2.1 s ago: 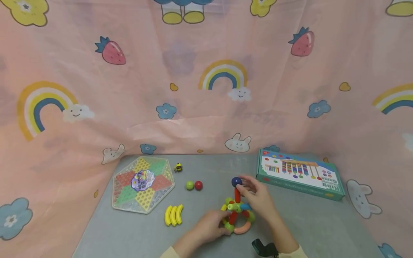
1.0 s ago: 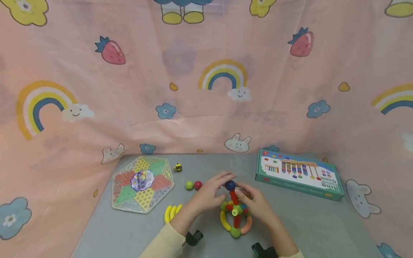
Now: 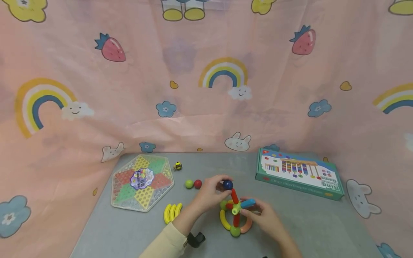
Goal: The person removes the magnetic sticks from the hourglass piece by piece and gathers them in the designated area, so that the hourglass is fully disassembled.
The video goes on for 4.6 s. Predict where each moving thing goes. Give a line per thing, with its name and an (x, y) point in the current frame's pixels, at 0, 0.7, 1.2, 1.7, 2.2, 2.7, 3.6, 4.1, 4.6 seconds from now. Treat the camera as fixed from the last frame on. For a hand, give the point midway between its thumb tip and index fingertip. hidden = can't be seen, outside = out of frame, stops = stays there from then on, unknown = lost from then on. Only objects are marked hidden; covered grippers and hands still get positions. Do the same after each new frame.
dark blue magnetic ball: (228, 185) (198, 185) (195, 189) (208, 183) stops
light blue magnetic stick: (248, 203) (246, 202) (244, 201) (244, 201) (243, 202) (242, 201) (243, 200) (257, 199) (268, 211)
lime green magnetic stick: (236, 211) (236, 211) (236, 211) (236, 211) (236, 211) (236, 211) (228, 209) (227, 212) (223, 212)
green magnetic ball: (237, 208) (237, 208) (237, 208) (237, 208) (237, 208) (237, 208) (232, 207) (231, 209) (231, 213)
red magnetic stick: hidden hidden hidden hidden hidden hidden hidden (238, 209) (237, 219)
green magnetic ball: (236, 231) (236, 231) (236, 231) (236, 231) (236, 231) (230, 229) (229, 231) (229, 233) (220, 234)
green magnetic ball: hidden hidden hidden hidden hidden hidden hidden (242, 211) (244, 224)
yellow curved magnetic stick: hidden (228, 200) (228, 200) (228, 200) (228, 200) hidden hidden (235, 205) (239, 212)
pink curved magnetic stick: (247, 226) (247, 226) (247, 226) (247, 226) (247, 226) (247, 226) (240, 225) (241, 226) (233, 235)
left hand: (238, 185) (207, 185) (203, 188) (215, 182) (216, 182) (235, 210) (238, 205) (240, 207) (240, 210)
right hand: (245, 202) (240, 205) (239, 203) (239, 204) (239, 204) (238, 201) (243, 197) (262, 195) (272, 209)

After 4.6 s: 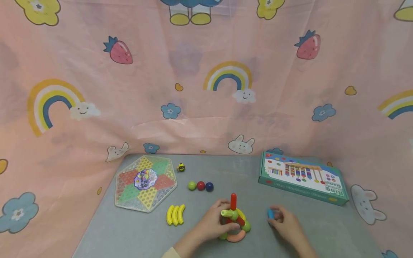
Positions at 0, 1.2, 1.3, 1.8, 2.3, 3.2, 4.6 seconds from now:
red magnetic stick: (234, 201) (237, 201) (238, 202) (238, 202) (249, 198) (279, 212) (278, 220)
lime green magnetic stick: (226, 214) (223, 206) (223, 206) (222, 206) (224, 206) (226, 202) (232, 202)
red magnetic stick: hidden hidden hidden hidden hidden (237, 214) (238, 222)
red magnetic stick: (240, 221) (236, 224) (236, 225) (236, 225) (236, 225) (230, 228) hidden
green magnetic ball: (247, 226) (240, 235) (239, 236) (239, 235) (239, 235) (230, 239) (220, 234)
green magnetic ball: hidden hidden hidden hidden (234, 207) (241, 213) hidden
yellow curved magnetic stick: (241, 214) (242, 222) (242, 223) (243, 224) (242, 220) (241, 229) (233, 237)
pink curved magnetic stick: (236, 237) (226, 236) (225, 237) (225, 236) (226, 237) (221, 234) hidden
right hand: (274, 213) (240, 199) (240, 200) (240, 201) (250, 195) (283, 208) (236, 200)

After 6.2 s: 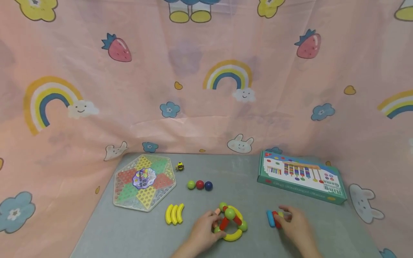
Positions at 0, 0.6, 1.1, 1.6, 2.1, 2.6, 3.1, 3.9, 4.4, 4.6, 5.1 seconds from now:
green magnetic ball: (230, 214) (230, 214) (231, 214) (235, 210) (238, 195) (222, 184) (218, 186) stops
red magnetic stick: (237, 221) hidden hidden hidden (238, 223) (230, 224) (229, 224) (232, 223) (233, 224) (234, 223) (239, 222)
red magnetic stick: (224, 224) (224, 223) (225, 224) (226, 224) (225, 224) (216, 221) (216, 221) (219, 222) stops
green magnetic ball: (217, 229) (217, 229) (218, 230) (218, 230) (217, 230) (209, 227) (209, 227) (211, 227) stops
green magnetic ball: (243, 226) hidden hidden hidden (244, 229) (235, 230) (235, 232) (238, 232) stops
yellow curved magnetic stick: (233, 237) (233, 238) (233, 238) (233, 238) (233, 238) (223, 237) (222, 237) (226, 237) stops
left hand: (231, 227) (232, 226) (233, 227) (233, 227) (232, 228) (222, 224) (222, 224) (225, 226) stops
right hand: (279, 210) (232, 215) (232, 215) (235, 210) (238, 193) (226, 184) (226, 183) (242, 221) (237, 225) (239, 225) (241, 222)

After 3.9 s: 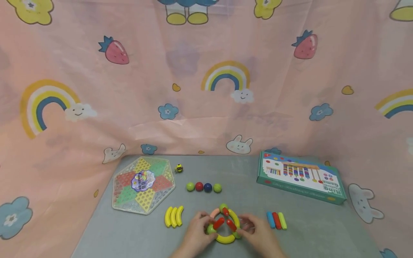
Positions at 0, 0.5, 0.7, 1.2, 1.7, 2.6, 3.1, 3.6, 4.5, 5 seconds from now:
red magnetic stick: (232, 225) (232, 226) (234, 225) (238, 223) (251, 217) (288, 217) (288, 219) stops
red magnetic stick: (226, 211) (226, 212) (226, 212) (226, 212) (226, 212) (227, 212) (230, 216) (231, 216) (232, 214) (260, 206)
green magnetic ball: (224, 208) (223, 208) (223, 208) (223, 208) (224, 209) (227, 208) (231, 212) (233, 212) (234, 214) (234, 215)
green magnetic ball: (211, 229) (212, 230) (211, 230) (212, 230) (211, 230) (211, 226) (210, 223) (211, 222) (212, 223) (210, 216)
green magnetic ball: (237, 234) (239, 231) (239, 231) (238, 233) (238, 234) (236, 235) (233, 241) (232, 241) (232, 241) (225, 241)
yellow curved magnetic stick: (235, 218) (233, 215) (233, 215) (233, 215) (235, 219) (236, 220) (238, 226) (238, 229) (237, 233) (235, 230)
yellow curved magnetic stick: (225, 239) (226, 240) (226, 240) (226, 240) (225, 241) (223, 239) (220, 241) (219, 239) (219, 240) (212, 230)
left hand: (224, 228) (225, 227) (225, 227) (225, 228) (224, 227) (221, 223) (220, 222) (219, 218) (223, 222) (218, 220)
right hand: (241, 222) (237, 227) (238, 226) (241, 224) (254, 215) (292, 219) (281, 212) (241, 215) (233, 216) (264, 206)

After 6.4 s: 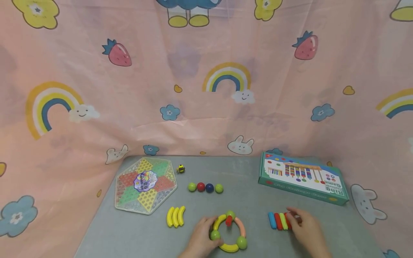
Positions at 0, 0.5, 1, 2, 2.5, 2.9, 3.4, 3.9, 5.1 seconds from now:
red magnetic stick: (229, 221) (233, 220) (234, 218) (298, 211) (302, 219) (300, 223) stops
green magnetic ball: (242, 242) (240, 246) (241, 245) (235, 243) stops
green magnetic ball: (230, 215) hidden hidden (243, 217) (246, 218) (247, 221) stops
green magnetic ball: (215, 235) (216, 229) (216, 229) (220, 218) (222, 216) stops
yellow curved magnetic stick: (229, 248) (227, 245) (226, 245) (223, 236) (223, 233) (223, 232) (223, 232) (222, 233) (187, 213)
yellow curved magnetic stick: (219, 221) (224, 217) (223, 217) (231, 212) (234, 212) stops
pink curved magnetic stick: (241, 226) (244, 238) (245, 236) (246, 233) (247, 234) (246, 236) (244, 240) stops
left hand: (227, 227) (226, 227) (226, 227) (228, 224) (234, 236) (234, 237) (233, 236) (231, 238) (196, 213)
right hand: (291, 210) (242, 218) (235, 219) (300, 209) (307, 218) unknown

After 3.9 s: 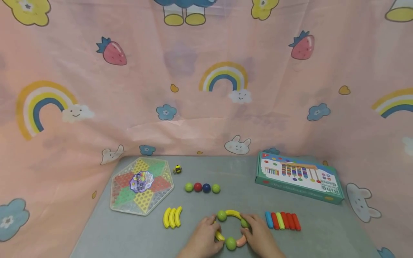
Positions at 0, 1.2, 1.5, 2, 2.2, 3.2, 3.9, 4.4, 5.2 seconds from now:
green magnetic ball: (231, 244) (231, 243) (231, 243) (230, 244) (230, 244) (225, 245) (226, 211) (227, 191) (224, 191)
yellow curved magnetic stick: (219, 234) (184, 214) stops
left hand: (228, 239) (193, 213) (195, 212) (236, 244) (239, 245) (236, 249) (233, 211) (235, 189) (236, 206)

